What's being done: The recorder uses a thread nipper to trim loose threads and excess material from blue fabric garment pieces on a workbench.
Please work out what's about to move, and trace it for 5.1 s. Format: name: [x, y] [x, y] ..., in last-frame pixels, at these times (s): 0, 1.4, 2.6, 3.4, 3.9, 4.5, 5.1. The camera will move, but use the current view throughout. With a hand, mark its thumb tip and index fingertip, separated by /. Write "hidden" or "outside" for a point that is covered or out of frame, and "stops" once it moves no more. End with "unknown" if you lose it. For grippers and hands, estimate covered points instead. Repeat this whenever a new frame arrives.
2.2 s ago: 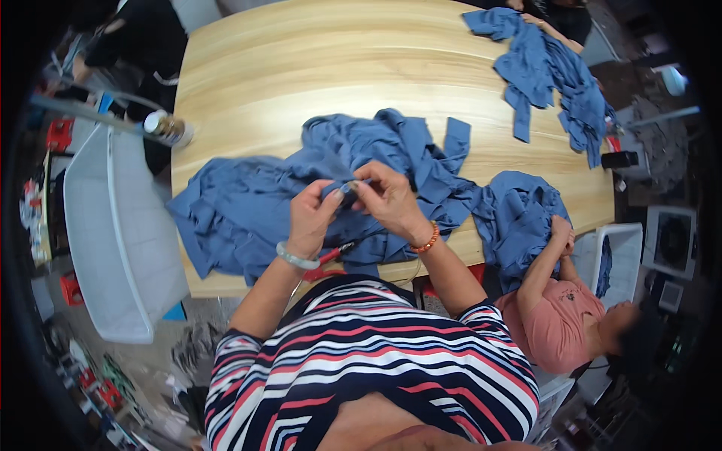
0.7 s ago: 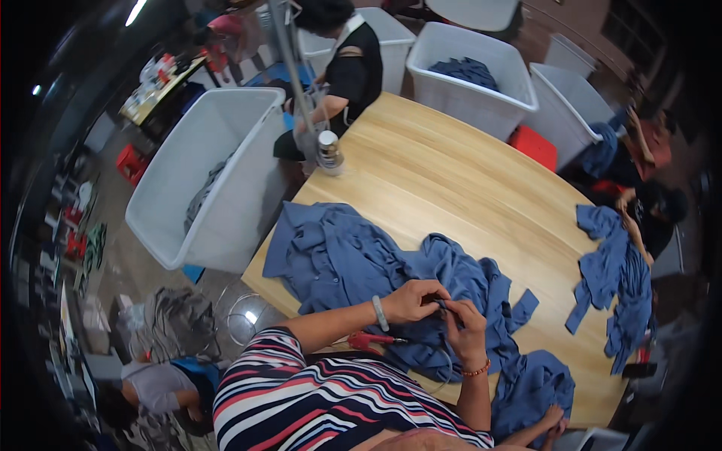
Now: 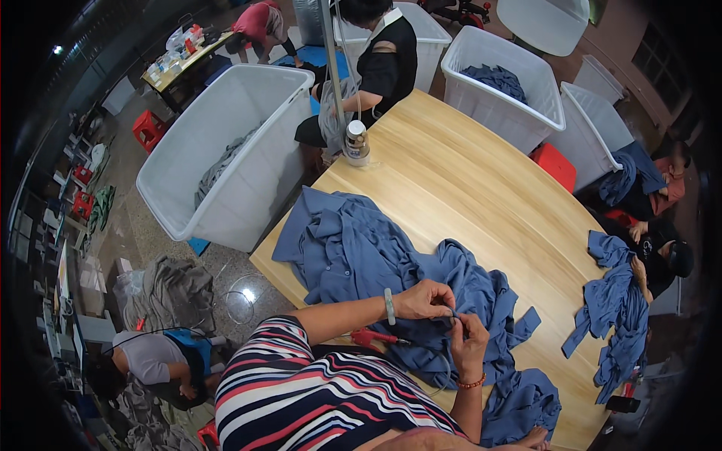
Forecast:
blue knit garment: [465, 299] [466, 301] [480, 294] [477, 293] [479, 297] stops
left hand: [450, 314]/[451, 311] [429, 297]/[431, 294] [444, 314]/[459, 302] [448, 311]/[449, 313] [440, 311]/[439, 312] stops
right hand: [456, 320]/[455, 319] [453, 316]/[458, 316] [465, 304]/[466, 303] [465, 309]/[464, 309] [455, 318]/[461, 309] [452, 319]/[456, 312] [447, 318]/[451, 316]

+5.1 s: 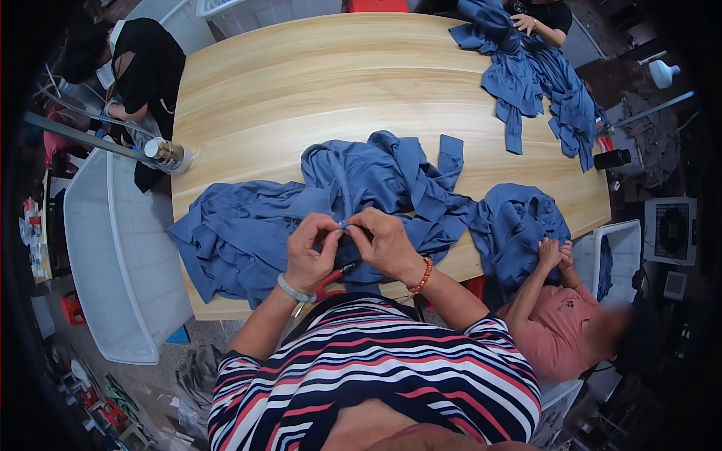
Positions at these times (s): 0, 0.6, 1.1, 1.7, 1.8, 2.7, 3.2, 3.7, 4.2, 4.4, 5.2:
blue knit garment: [367, 183] [358, 182] [356, 185] [360, 179] [361, 181] [358, 173] [356, 177] [365, 176] [364, 176] [356, 182] [346, 187]
left hand: [338, 233]/[336, 227] [334, 229]/[335, 221] [329, 232]/[331, 226] [329, 236]/[328, 228] [324, 234]/[326, 225] [346, 220]/[349, 209] [346, 222]/[350, 222] [341, 218]/[344, 218] [332, 214]/[337, 200] [348, 222]/[351, 209] [343, 230]/[340, 224]
right hand: [350, 230]/[352, 225] [353, 226]/[352, 221] [365, 221]/[367, 217] [342, 227]/[341, 221] [341, 231]/[342, 225] [373, 172]/[371, 170] [362, 196]/[361, 194] [360, 216]/[355, 208] [353, 222]/[348, 212] [366, 223]/[357, 214] [361, 223]/[358, 220]

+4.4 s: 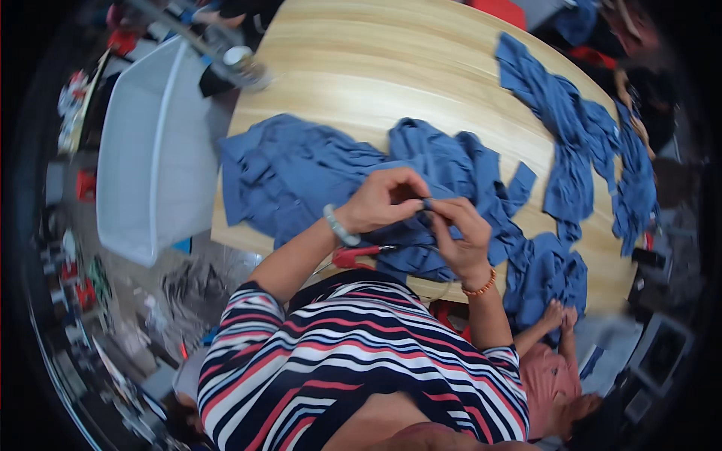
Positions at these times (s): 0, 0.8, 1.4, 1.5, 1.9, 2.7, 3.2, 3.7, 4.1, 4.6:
blue knit garment: [442, 171] [431, 172] [440, 172] [437, 173] [414, 179] [378, 211] hidden hidden hidden hidden
blue knit garment: [310, 175] [310, 175] [310, 175] [310, 175] [310, 175] [310, 175] [310, 175] [346, 189] [398, 171] [405, 178]
stack of blue garments: [246, 180] [246, 180] [246, 180] [246, 180] [246, 180] [246, 180] [246, 180] [251, 188] [295, 185] [290, 186]
left hand: [418, 206]/[425, 194] [411, 211]/[413, 205] [400, 216]/[407, 207] [395, 212]/[403, 203] [338, 250]/[322, 243] [352, 199]/[362, 178] [318, 219]/[308, 206] [330, 225]/[320, 200] [372, 227]/[371, 201] [347, 249]/[355, 240]
right hand: [435, 214]/[433, 202] [431, 212]/[429, 209] [420, 217]/[420, 209] [415, 222]/[413, 209] [435, 176]/[440, 153] [399, 264]/[400, 230] outside [410, 234]/[397, 215] [428, 199]/[429, 191] [375, 199]/[379, 199]

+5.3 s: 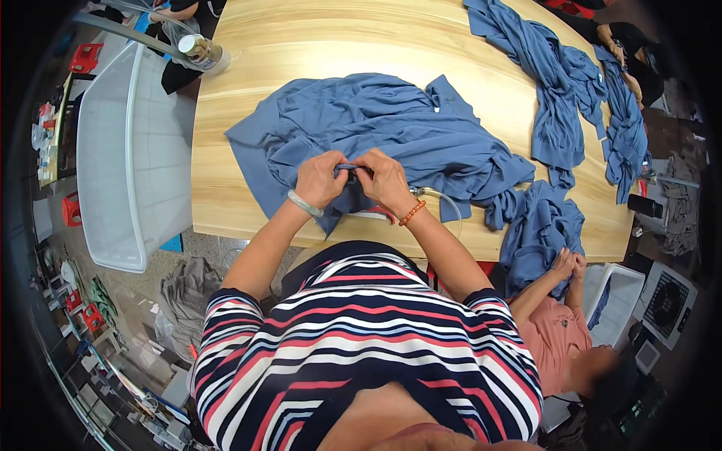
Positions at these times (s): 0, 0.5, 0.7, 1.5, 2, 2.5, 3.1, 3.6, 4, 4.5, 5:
blue knit garment: [384, 135] [378, 129] [377, 128] [380, 127] [391, 128] [405, 123] [352, 127] [352, 126] [351, 130] [348, 126] [356, 135]
left hand: [345, 171]/[343, 165] [347, 177]/[348, 158] [354, 178]/[354, 169] [361, 177]/[364, 174] [355, 174]/[354, 173] [352, 168]/[347, 147] [364, 171]/[367, 165] [373, 179]/[370, 174] [368, 177]/[368, 169] [360, 170]/[361, 165] [364, 182]/[366, 176]
right hand: [360, 169]/[358, 163] [360, 160]/[363, 159] [361, 156]/[365, 155] [370, 160]/[371, 155] [369, 169]/[368, 164] [368, 172]/[367, 162] [381, 171]/[379, 169] [385, 176]/[386, 177] [383, 178]/[385, 173] [371, 173]/[365, 159] [377, 185]/[377, 180]

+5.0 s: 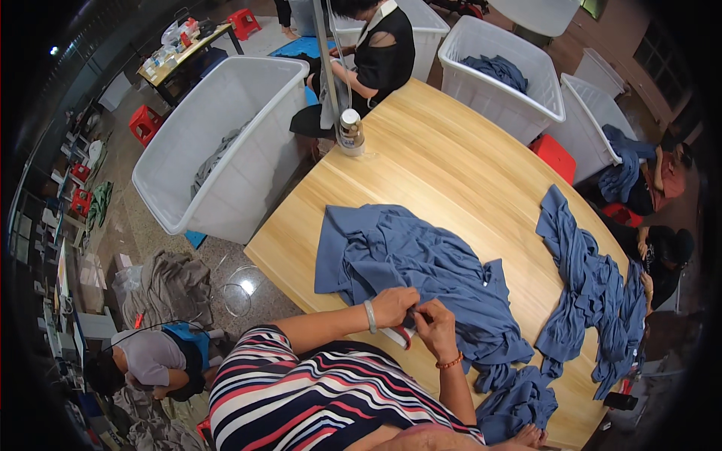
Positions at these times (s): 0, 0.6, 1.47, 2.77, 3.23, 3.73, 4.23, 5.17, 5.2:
blue knit garment: [429, 271] [441, 271] [442, 271] [451, 275] [448, 276] [447, 275] [450, 277] stops
left hand: [407, 307]/[412, 303] [416, 313]/[426, 287] [410, 303]/[414, 299] [414, 294]/[421, 282] [407, 299]/[412, 296] [413, 300]/[417, 296] [397, 283]/[401, 282] [411, 290]/[422, 285] [414, 293]/[426, 288]
right hand: [418, 313]/[420, 310] [440, 290]/[438, 292] [461, 280]/[458, 281] [425, 304]/[428, 295] [419, 308]/[420, 302] [428, 301]/[430, 298] [430, 296]/[437, 295] [426, 292]/[428, 292] [431, 290]/[432, 290]

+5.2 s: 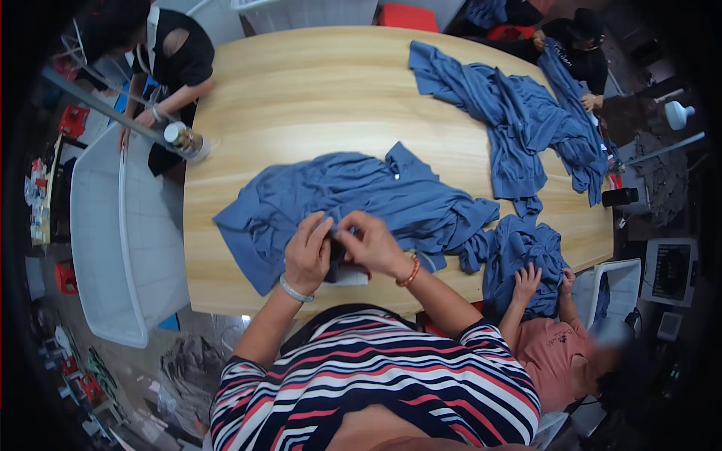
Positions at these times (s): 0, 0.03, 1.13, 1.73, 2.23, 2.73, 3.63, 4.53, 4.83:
blue knit garment: [355, 203] [355, 200] [348, 202] [344, 201] [341, 203] [338, 207] [339, 212] [336, 223] [340, 215]
left hand: [326, 243]/[329, 232] [329, 244]/[333, 233] [343, 253]/[347, 244] [343, 245]/[345, 240] [339, 243]/[338, 241] [338, 250]/[340, 239] [331, 266]/[328, 261] [294, 280]/[288, 274] [322, 257]/[298, 209]
right hand: [340, 235]/[342, 233] [342, 230]/[344, 229] [356, 209]/[356, 209] [350, 223]/[351, 222] [353, 241]/[349, 232] [357, 246]/[351, 237] [349, 258]/[344, 250] [363, 228]/[358, 191] [379, 239]/[368, 219]

